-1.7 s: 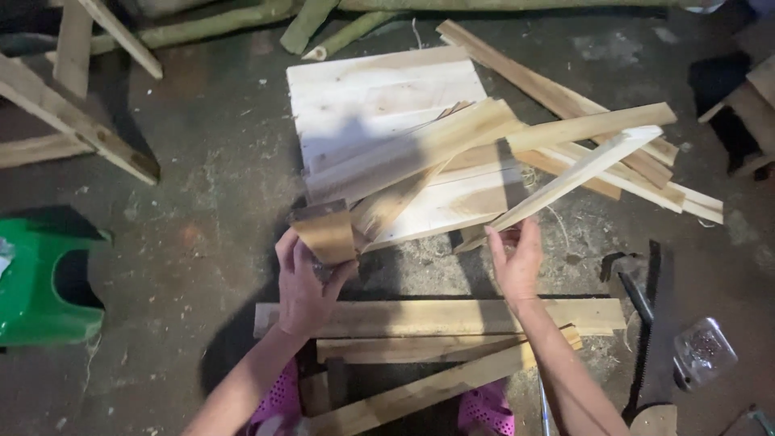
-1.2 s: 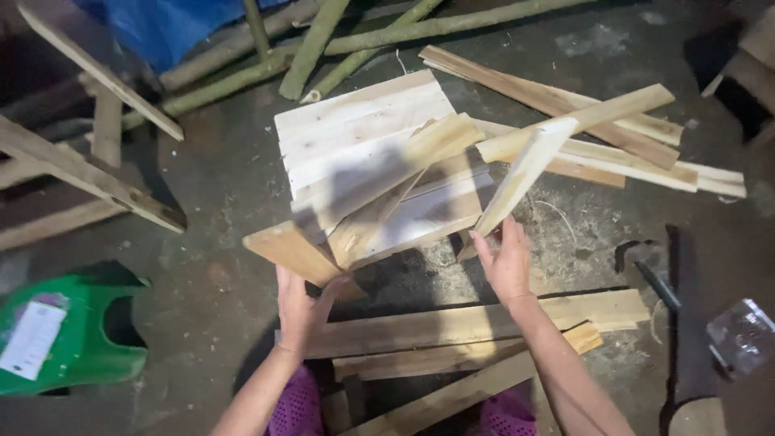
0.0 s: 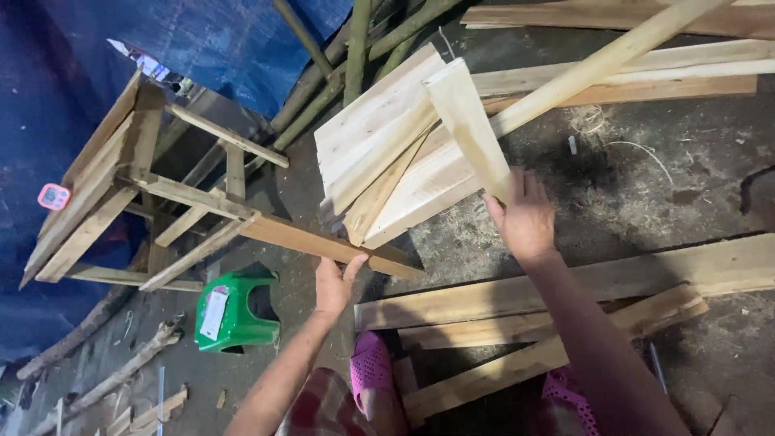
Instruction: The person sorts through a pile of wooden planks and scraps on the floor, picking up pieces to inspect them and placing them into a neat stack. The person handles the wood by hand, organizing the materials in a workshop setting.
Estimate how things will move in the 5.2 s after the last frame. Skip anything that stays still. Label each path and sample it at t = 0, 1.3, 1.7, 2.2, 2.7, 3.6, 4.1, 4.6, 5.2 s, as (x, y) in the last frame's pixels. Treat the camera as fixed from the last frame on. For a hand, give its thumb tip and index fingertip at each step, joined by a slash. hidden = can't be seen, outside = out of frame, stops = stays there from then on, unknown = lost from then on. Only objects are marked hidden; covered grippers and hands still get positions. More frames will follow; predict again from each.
long whitish wooden plank: (470, 131) (480, 137) (507, 123) (509, 121) (512, 127) (512, 126) (515, 132) stops
left hand: (366, 256)/(346, 252) (369, 261)/(343, 248) (365, 258)/(334, 239) (359, 261)/(342, 247) (354, 260)/(344, 255) (355, 265)/(343, 265) (355, 265)/(343, 272) stops
right hand: (485, 198)/(516, 172) (483, 211)/(512, 181) (486, 203)/(517, 168) (475, 199)/(501, 157) (481, 198)/(501, 157) (481, 199)/(499, 159) stops

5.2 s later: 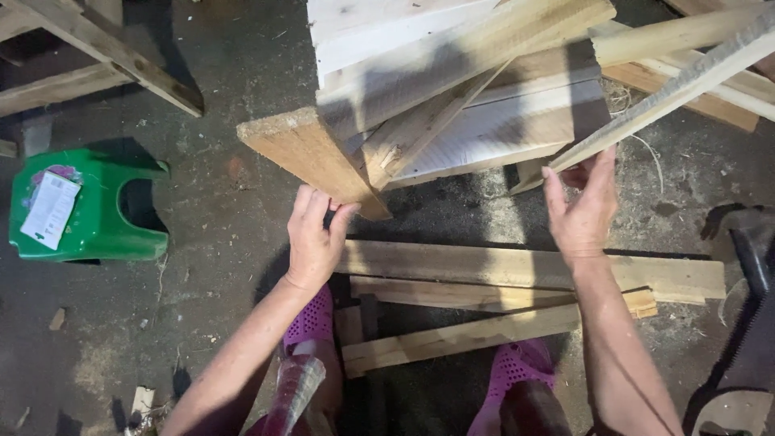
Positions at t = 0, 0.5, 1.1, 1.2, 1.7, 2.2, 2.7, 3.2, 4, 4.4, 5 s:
long brown wooden plank: (314, 161) (315, 159) (313, 160) (318, 161) (342, 161) (368, 162) (377, 160) (350, 171) (334, 165) stops
long whitish wooden plank: (654, 103) (681, 85) (678, 84) (672, 88) (649, 108) (605, 141) (620, 135) (679, 94) stops
left hand: (357, 205)/(334, 214) (357, 206)/(334, 214) (357, 206)/(335, 214) (357, 207)/(335, 215) (364, 210)/(343, 206) (356, 213)/(342, 192) (357, 214)/(347, 192) (367, 214)/(344, 206) (363, 209)/(334, 184) (361, 208)/(318, 157) (350, 210)/(346, 166)
right hand: (551, 166)/(620, 131) (550, 166)/(620, 131) (547, 164)/(618, 132) (548, 165)/(619, 132) (547, 167)/(616, 136) (542, 172)/(588, 144) (545, 174)/(598, 150) (546, 170)/(609, 139) (566, 169)/(639, 140) (551, 176)/(618, 146) (544, 178)/(601, 147)

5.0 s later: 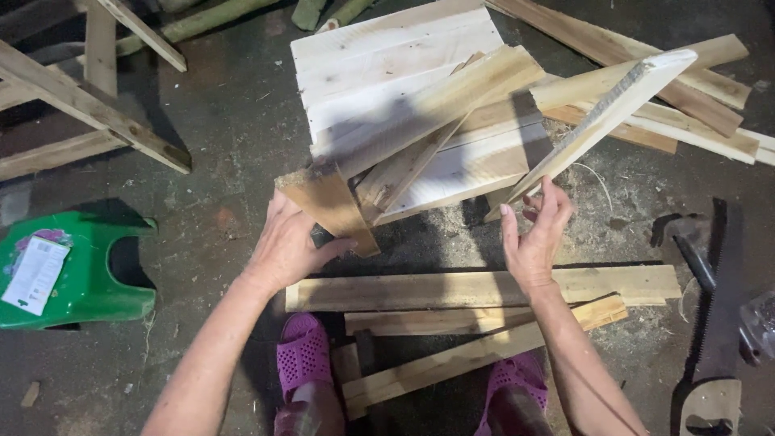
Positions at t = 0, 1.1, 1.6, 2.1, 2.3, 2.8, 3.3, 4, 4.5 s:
long brown wooden plank: (329, 208) (328, 209) (330, 208) (329, 208) (328, 209) (327, 208) (334, 223) (345, 218) (333, 249)
long whitish wooden plank: (598, 126) (600, 125) (599, 125) (600, 125) (599, 125) (599, 125) (598, 126) (597, 128) (615, 148)
pair of short yellowish planks: (426, 113) (419, 107) (362, 92) (374, 92) (377, 96) (380, 113) (372, 126) (371, 128) (366, 137)
left hand: (343, 246)/(337, 206) (352, 247)/(333, 196) (355, 249)/(315, 183) (351, 250)/(317, 186) (353, 247)/(315, 186) (354, 244)/(323, 198) (342, 243)/(327, 211) (351, 245)/(340, 238) (349, 262)/(344, 254)
right hand: (509, 203)/(550, 174) (507, 205)/(551, 174) (509, 206)/(552, 175) (507, 206)/(550, 174) (508, 206)/(550, 174) (535, 197)/(555, 178) (531, 193)/(556, 181) (516, 190)/(558, 171) (527, 196)/(558, 178)

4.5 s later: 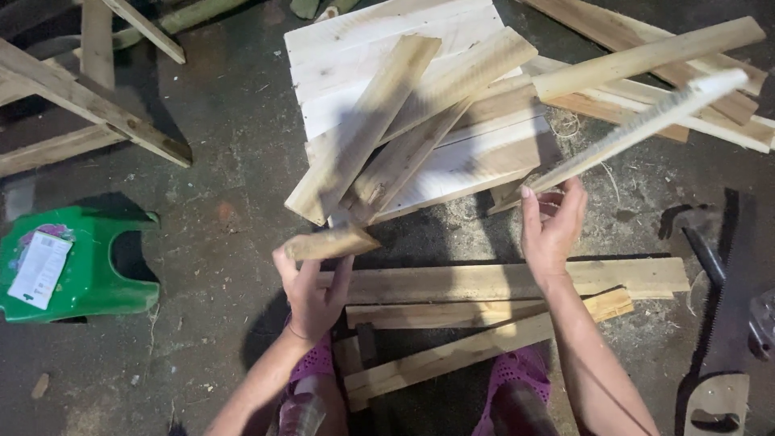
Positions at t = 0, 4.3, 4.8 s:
long brown wooden plank: (331, 243) (584, 278) (582, 280)
long whitish wooden plank: (624, 138) (605, 320) (602, 320)
pair of short yellowish planks: (363, 128) (436, 92) (434, 95)
left hand: (346, 257)/(341, 249) (406, 136)/(407, 86) (407, 137)/(407, 66)
right hand: (531, 188)/(563, 169) (516, 289)/(492, 277) (541, 297)/(476, 275)

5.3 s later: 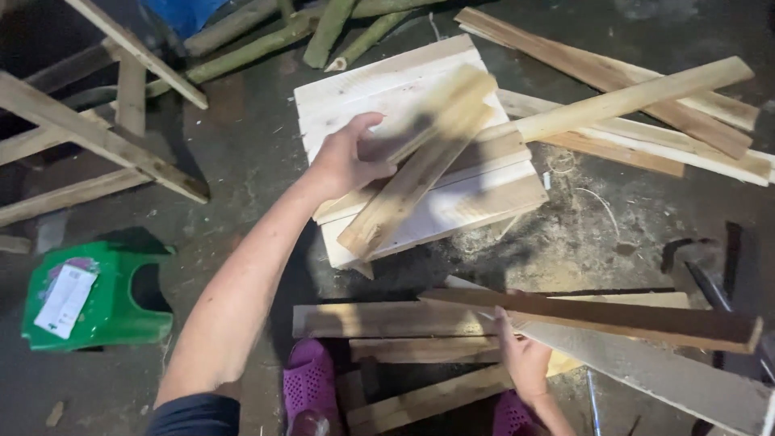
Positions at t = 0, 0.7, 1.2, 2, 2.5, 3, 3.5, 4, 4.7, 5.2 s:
long brown wooden plank: (593, 319) (580, 307) (617, 296) (573, 271) stops
long whitish wooden plank: (630, 363) (613, 350) (644, 312) (608, 296) stops
pair of short yellowish planks: (409, 136) (307, 242) (399, 320) (528, 356) (561, 346) (632, 364) (631, 340) (626, 340) (621, 333) (613, 338)
left hand: (393, 168)/(379, 119) (309, 305)/(268, 257) (362, 370)/(349, 317) (486, 374)/(518, 331) (535, 361)/(564, 331) (696, 396)/(707, 389) (667, 319)/(660, 296) (575, 272)/(591, 276) (586, 269)/(600, 271) (587, 269)/(597, 272)
right hand: (498, 316)/(501, 327) (497, 312)/(518, 334) (570, 286)/(564, 302) (628, 372)/(621, 361) (670, 387)/(647, 376) (676, 418)/(653, 405) (676, 417)/(648, 400) (732, 435)/(713, 410) (705, 434)/(689, 412) (706, 431)/(691, 404)

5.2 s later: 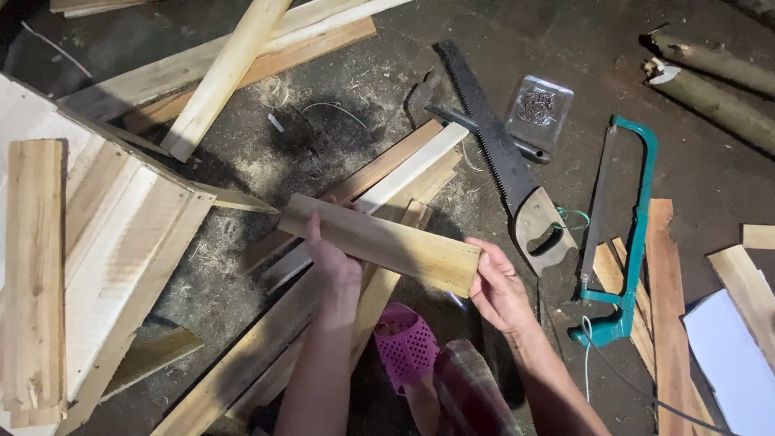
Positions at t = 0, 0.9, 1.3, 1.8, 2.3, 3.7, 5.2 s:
pair of short yellowish planks: (380, 245) (406, 270) (425, 257) (468, 216) (454, 224) (324, 341) outside
left hand: (312, 210)/(329, 201) (401, 246)/(421, 233) (391, 238)/(413, 230) (423, 306)/(423, 281) (416, 312)/(413, 295) (319, 378)/(314, 364) (25, 380)/outside
right hand: (484, 257)/(469, 241) (435, 301)/(421, 286) (444, 289)/(431, 286) (473, 247)/(462, 236) (459, 256)/(452, 246) (345, 366)/(343, 354) (368, 341)/(370, 343)

